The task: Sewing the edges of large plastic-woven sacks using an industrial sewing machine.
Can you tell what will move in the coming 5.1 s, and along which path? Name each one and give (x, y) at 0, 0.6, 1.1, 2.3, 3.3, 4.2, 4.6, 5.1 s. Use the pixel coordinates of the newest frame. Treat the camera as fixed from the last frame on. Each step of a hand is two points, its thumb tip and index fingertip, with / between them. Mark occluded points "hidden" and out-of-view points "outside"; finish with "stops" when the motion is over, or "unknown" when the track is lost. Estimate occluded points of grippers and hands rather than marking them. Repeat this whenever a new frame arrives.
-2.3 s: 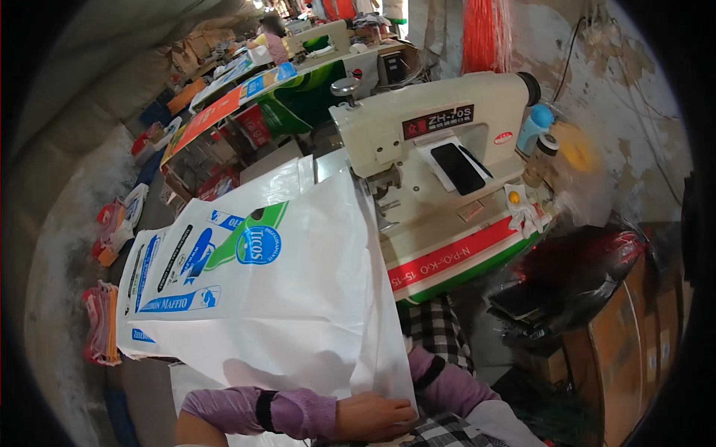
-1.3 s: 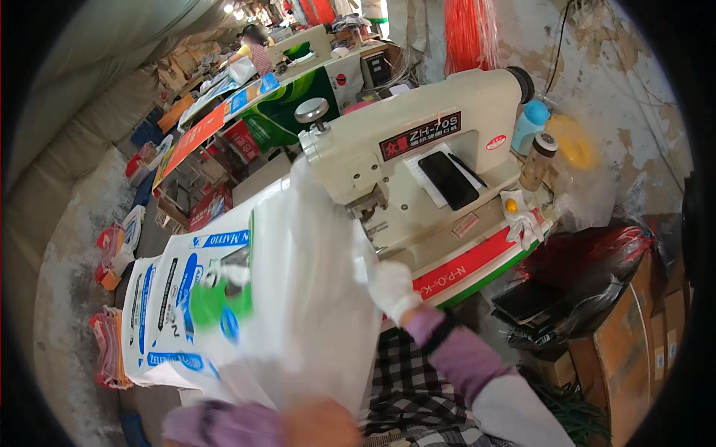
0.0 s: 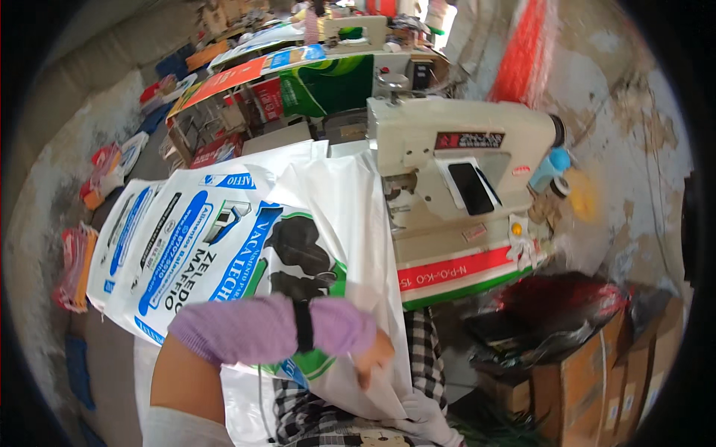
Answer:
white woven sack with cow print: (285, 266) (303, 179) (276, 252) (97, 384) (177, 400) (164, 378) stops
white woven sack with cow print: (123, 240) (123, 240) (123, 240) (123, 240) (123, 240) (123, 240) (218, 248) (209, 245)
left hand: (362, 389)/(366, 366) (281, 337)/(269, 329) (190, 203)/(179, 215) (161, 443)/(148, 435) outside (249, 402)/(242, 389) (292, 305)/(290, 299) (280, 301)/(281, 302)
right hand: (396, 422)/(390, 414) (373, 285)/(381, 283) (311, 309)/(308, 303) (255, 358)/(240, 347) (291, 326)/(286, 319) (297, 365)/(293, 361) (311, 368)/(303, 360) (290, 289)/(298, 283)

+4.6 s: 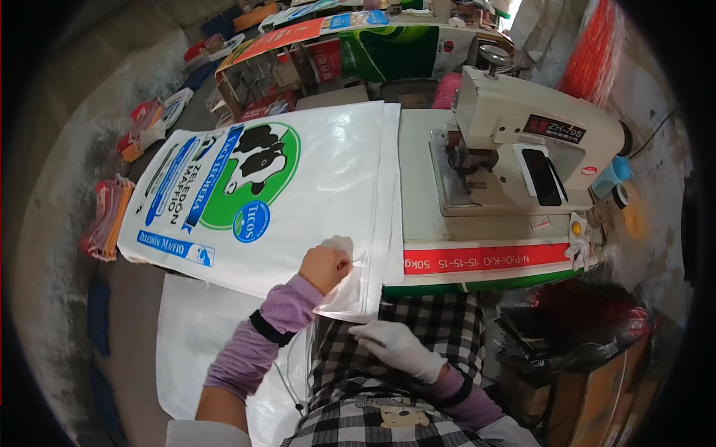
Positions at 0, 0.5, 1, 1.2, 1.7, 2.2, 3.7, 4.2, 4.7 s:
white woven sack with cow print: (274, 199) (265, 195) (257, 192) (261, 195) (266, 242) (258, 268) (354, 173) (347, 230) (373, 231)
left hand: (349, 269)/(347, 263) (337, 263)/(338, 264) (317, 262)/(317, 260) (312, 296)/(309, 289) (236, 394)/(235, 393) (147, 287)/(153, 278) (249, 233)/(267, 215) (391, 412)/(390, 403) (418, 230)/(413, 220)
right hand: (363, 341)/(355, 331) (355, 252)/(364, 246) (318, 304)/(317, 292) (314, 339)/(319, 334) (413, 204)/(416, 181) (373, 319)/(344, 304) (453, 227)/(453, 209) (453, 269)/(433, 255) (446, 329)/(460, 292)

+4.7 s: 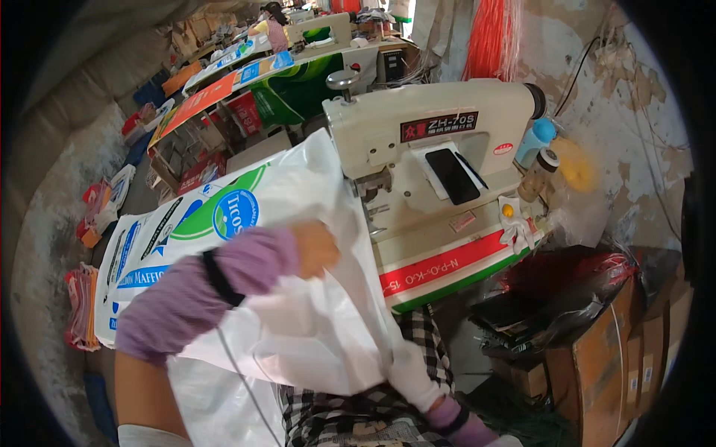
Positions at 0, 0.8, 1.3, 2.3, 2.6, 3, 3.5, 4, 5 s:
white woven sack with cow print: (285, 285) (282, 267) (280, 293) (261, 251) (281, 267) (161, 325) (154, 379) (174, 412) (231, 412)
left hand: (326, 273)/(319, 265) (339, 367)/(331, 361) outside/(384, 438) (297, 377)/(293, 373) (195, 224)/(182, 226) (82, 195)/(80, 195) outside outside outside
right hand: (389, 354)/(389, 317) (391, 318)/(395, 294) (389, 443)/(384, 435) (354, 346)/(353, 343) (369, 362)/(352, 364) (513, 346)/(513, 345) outside/(271, 446) (220, 335)/(210, 325) (293, 341)/(282, 333)

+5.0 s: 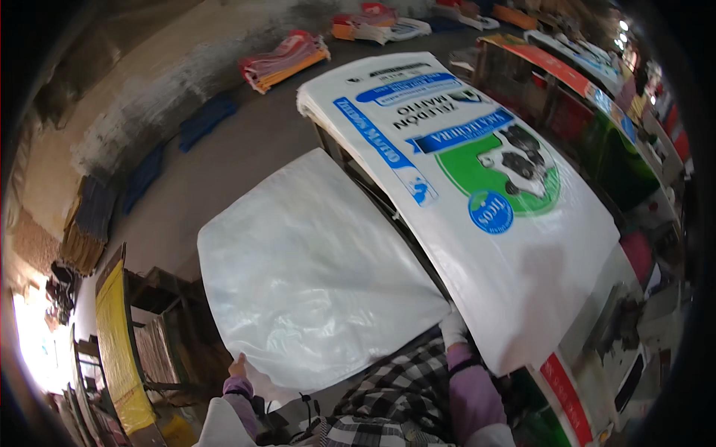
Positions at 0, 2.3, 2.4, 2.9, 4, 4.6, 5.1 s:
white woven sack with cow print: (317, 274) (393, 306) stops
white woven sack with cow print: (475, 188) (554, 219) (547, 209) (543, 243) (430, 228) (594, 344) (587, 346)
left hand: (235, 356)/(235, 363) (511, 285)/(511, 284) (503, 301)/(500, 287) (378, 363)/(380, 364) (335, 38)/(341, 33) (601, 275)/(604, 283) (600, 293)/(605, 300)
right hand: (442, 305)/(444, 290) (504, 335)/(514, 323) (486, 333)/(489, 325) (525, 301)/(524, 289) (509, 364)/(513, 354) outside (481, 446)/(491, 437)

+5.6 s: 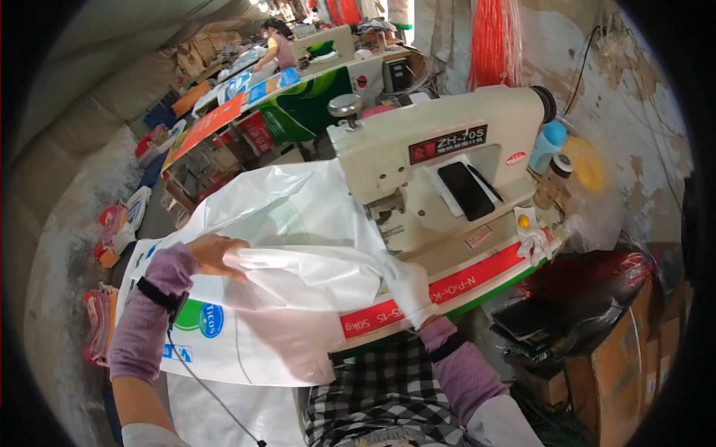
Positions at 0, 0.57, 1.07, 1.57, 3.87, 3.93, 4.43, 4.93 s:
white woven sack with cow print: (285, 240) (290, 309) (295, 308) (289, 293) (256, 317) (264, 318) (294, 291) (293, 283)
left hand: (242, 271)/(241, 250) outside/(345, 429) (366, 401)/(382, 386) (415, 419)/(407, 418) outside outside (303, 291)/(294, 286) (377, 340)/(383, 335)
right hand: (385, 267)/(386, 254) (373, 349)/(361, 341) (408, 388)/(410, 352) (377, 269)/(378, 269) (357, 387)/(357, 377) (366, 419)/(364, 412) (389, 353)/(398, 339) (401, 432)/(406, 416)

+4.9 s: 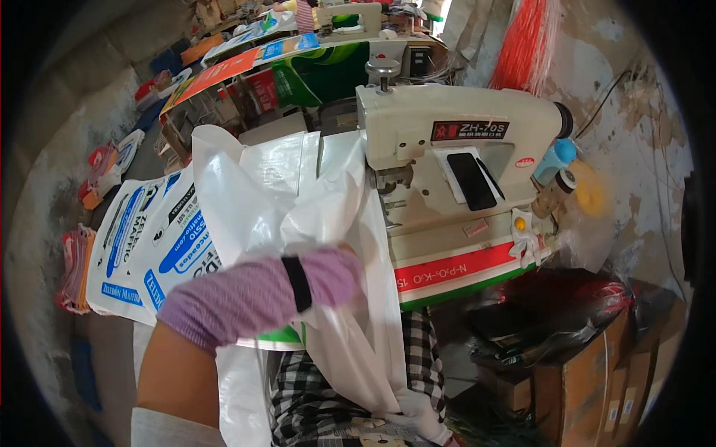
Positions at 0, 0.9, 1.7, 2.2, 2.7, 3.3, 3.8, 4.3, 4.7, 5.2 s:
white woven sack with cow print: (291, 240) (248, 280) (149, 407) (147, 341) (155, 419) (196, 401) (200, 400) (205, 401) (206, 402) (175, 388)
white woven sack with cow print: (134, 240) (134, 240) (134, 240) (134, 240) (134, 240) (134, 240) (134, 240) (134, 240) (134, 240) (220, 249)
left hand: (371, 315)/(376, 310) (167, 217)/(176, 229) (69, 271)/(69, 268) (158, 425)/(153, 418) unknown
right hand: (375, 415)/(381, 399) (433, 429)/(424, 402) (258, 419)/(247, 404) (262, 306)/(246, 284) (221, 356)/(208, 355) (298, 329)/(291, 319) (306, 326)/(303, 315) (294, 331)/(286, 317) (272, 339)/(267, 325) (292, 393)/(284, 388)

